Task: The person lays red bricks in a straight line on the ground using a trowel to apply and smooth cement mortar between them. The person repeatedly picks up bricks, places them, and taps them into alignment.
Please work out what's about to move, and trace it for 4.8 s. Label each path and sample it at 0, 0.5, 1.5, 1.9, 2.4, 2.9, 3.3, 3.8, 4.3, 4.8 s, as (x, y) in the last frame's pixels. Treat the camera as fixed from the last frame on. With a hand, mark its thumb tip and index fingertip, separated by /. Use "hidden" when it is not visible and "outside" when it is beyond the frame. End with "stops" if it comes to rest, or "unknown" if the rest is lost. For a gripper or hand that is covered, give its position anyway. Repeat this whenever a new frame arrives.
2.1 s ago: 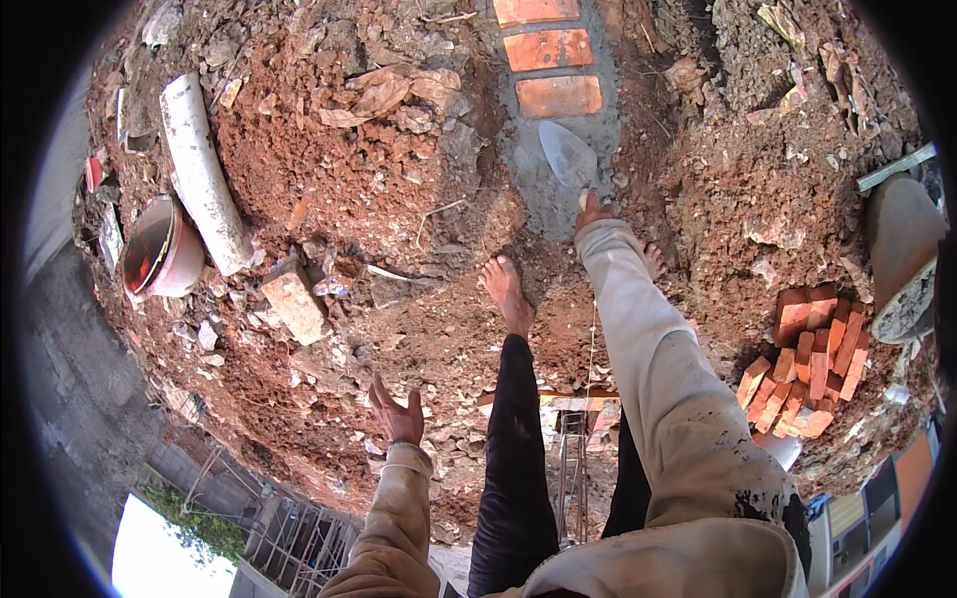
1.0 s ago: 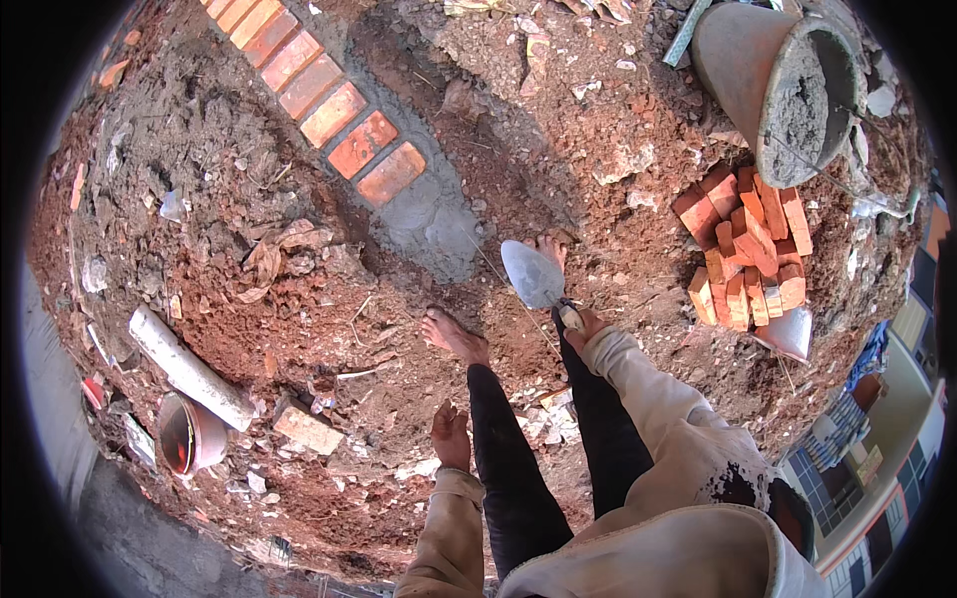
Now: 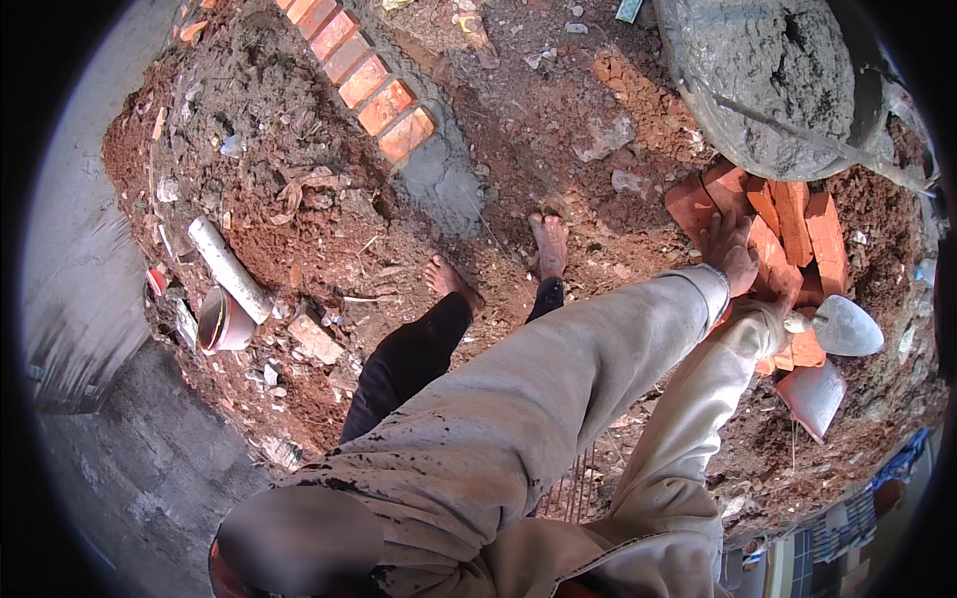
metal trowel with wooden handle: (842, 326) (662, 277) (518, 209) (541, 203) (541, 194) (527, 218) (487, 196) (496, 196) (497, 186) (509, 185)
red brick: (764, 260) (526, 321) (403, 339) (397, 333) (408, 336) (397, 330) (393, 320) (342, 264) (358, 198) (364, 202)
left hand: (755, 258)/(744, 223) (510, 323)/(518, 319) (405, 348)/(407, 347) (398, 346)/(400, 344) (406, 351)/(407, 348) (397, 342)/(398, 340) (394, 331)/(394, 328) (335, 273)/(336, 271) (349, 197)/(346, 192) (361, 200)/(355, 189)
right hand: (793, 303)/(794, 319) (581, 346)/(602, 337) (540, 239)/(550, 219) (555, 230)/(572, 217) (554, 226)/(571, 216) (543, 250)/(556, 232) (501, 245)/(512, 222) (506, 240)/(519, 223) (527, 235)/(533, 218) (527, 224)/(542, 213)

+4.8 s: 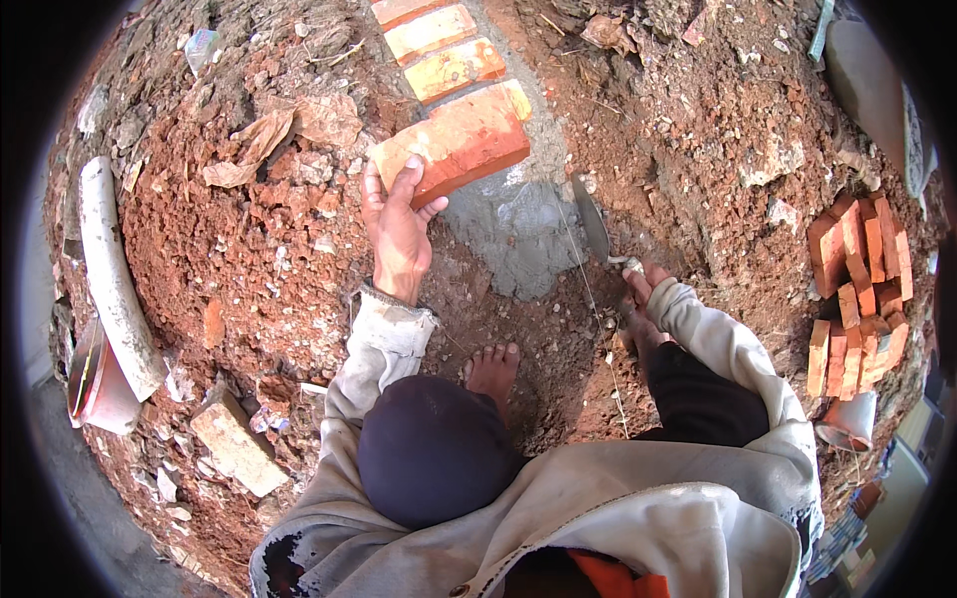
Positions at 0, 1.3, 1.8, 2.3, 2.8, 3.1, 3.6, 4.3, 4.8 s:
metal trowel with wooden handle: (594, 224) (524, 43) (503, 21) (491, 6) (508, 29) (537, 135) (565, 104) (562, 157) (536, 183)
red brick: (450, 147) (416, 203) (408, 220) (413, 221) (408, 221) (411, 213) (420, 211) (410, 214) (401, 225)
left hand: (410, 164)/(393, 151) (384, 226)/(355, 209) (380, 239)/(343, 225) (381, 241)/(343, 228) (383, 238)/(349, 223) (381, 232)/(347, 216) (383, 231)/(351, 214) (382, 233)/(351, 215) (373, 243)/(341, 225)
right hand: (623, 277)/(631, 267) (545, 81)/(557, 71) (514, 58)/(529, 50) (502, 43)/(509, 31) (545, 79)/(536, 68) (584, 207)/(584, 166) (590, 162)/(581, 134) (594, 225)/(598, 199) (592, 236)/(579, 222)

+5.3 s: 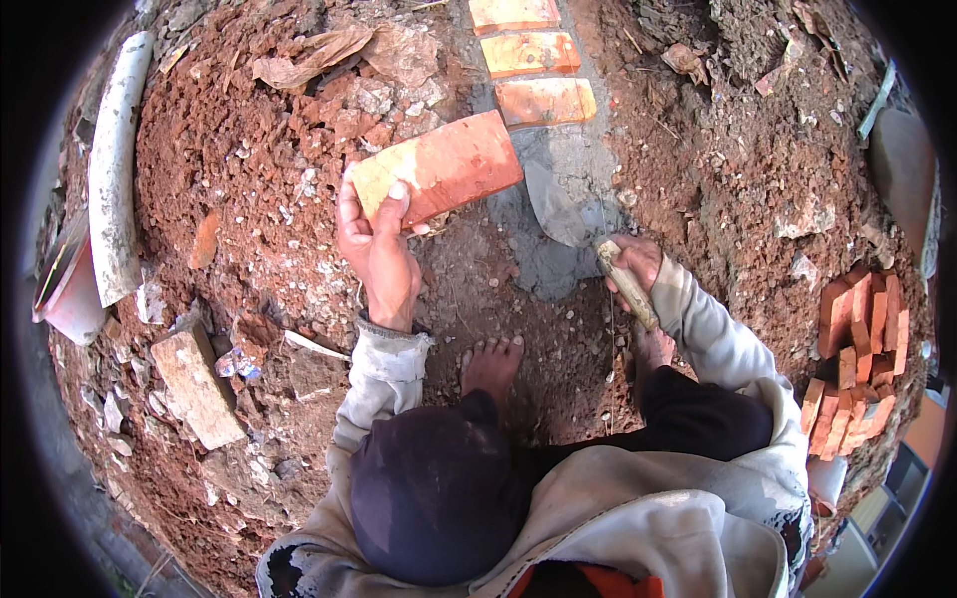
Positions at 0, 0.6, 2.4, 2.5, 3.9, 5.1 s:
metal trowel with wooden handle: (571, 199) (641, 199) (629, 136) (638, 129) (615, 145) (629, 128)
red brick: (437, 170) (514, 167) (558, 164) (561, 163) stops
left hand: (394, 186)/(365, 163) (477, 178)/(476, 173) (531, 199)/(538, 150) (530, 198)/(540, 152) (544, 190)/(559, 157) (547, 188)/(562, 155)
right hand: (623, 256)/(603, 256) (699, 278)/(678, 253) (640, 228)/(632, 214) (640, 224)/(633, 209) (636, 212)/(627, 208) (644, 198)/(637, 203)

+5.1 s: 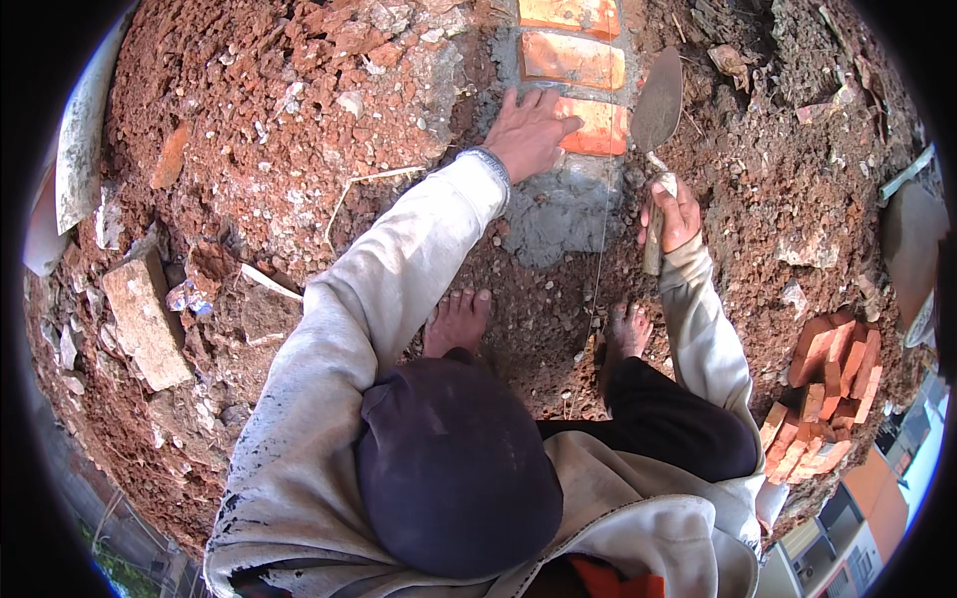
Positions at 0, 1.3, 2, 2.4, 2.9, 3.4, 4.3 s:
metal trowel with wooden handle: (656, 109) hidden (923, 297) (905, 315) (863, 396) outside hidden
left hand: (554, 149)/(577, 119) (517, 30)/(525, 2) (308, 441)/(293, 364) outside/(317, 564) unknown
right hand: (656, 183)/(646, 186) (903, 448)/(913, 447) (917, 339)/(910, 326) (893, 394)/(894, 379) (849, 472)/(850, 449) (815, 45)/(785, 20) unknown

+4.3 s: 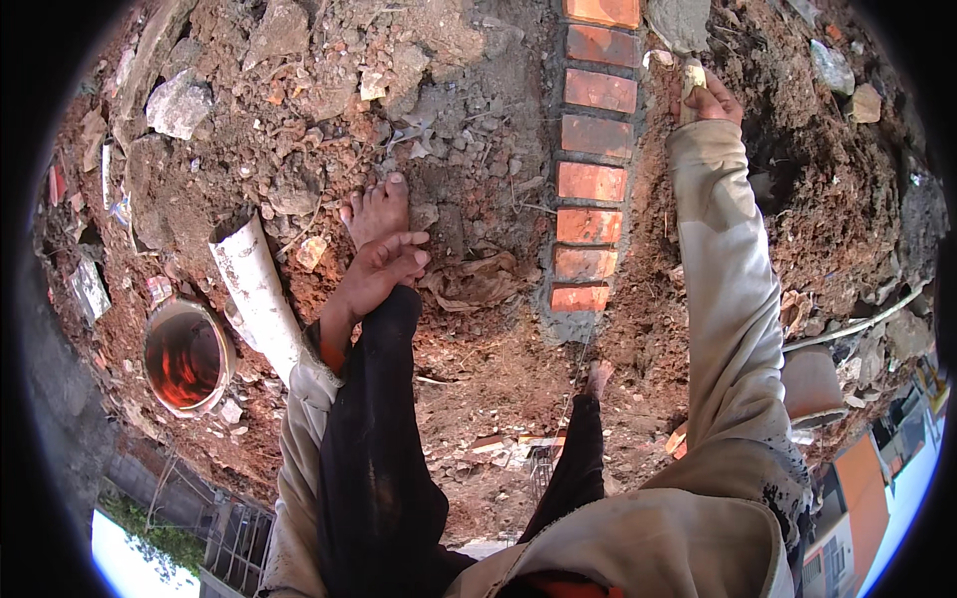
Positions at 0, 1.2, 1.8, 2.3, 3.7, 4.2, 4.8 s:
metal trowel with wooden handle: (680, 25) outside outside outside outside outside outside
left hand: (422, 257)/(429, 239) outside outside outside outside stops
right hand: (691, 87)/(690, 63) outside outside outside outside outside (641, 2)/outside

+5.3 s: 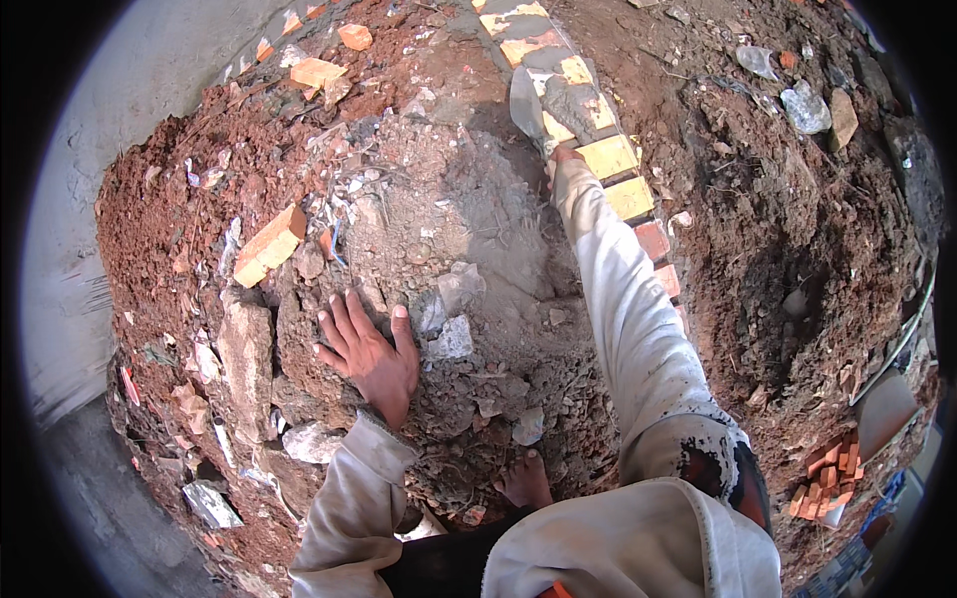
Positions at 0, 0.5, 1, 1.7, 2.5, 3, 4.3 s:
metal trowel with wooden handle: (528, 109) (547, 150) (612, 103) (616, 136) (619, 176) (611, 151) (593, 182)
right hand: (555, 146)/(555, 147) (570, 171)/(562, 178) (642, 163)/(644, 141) (676, 163)/(652, 145) (635, 215)/(643, 203) (624, 192)/(631, 178) (613, 207)/(620, 198)

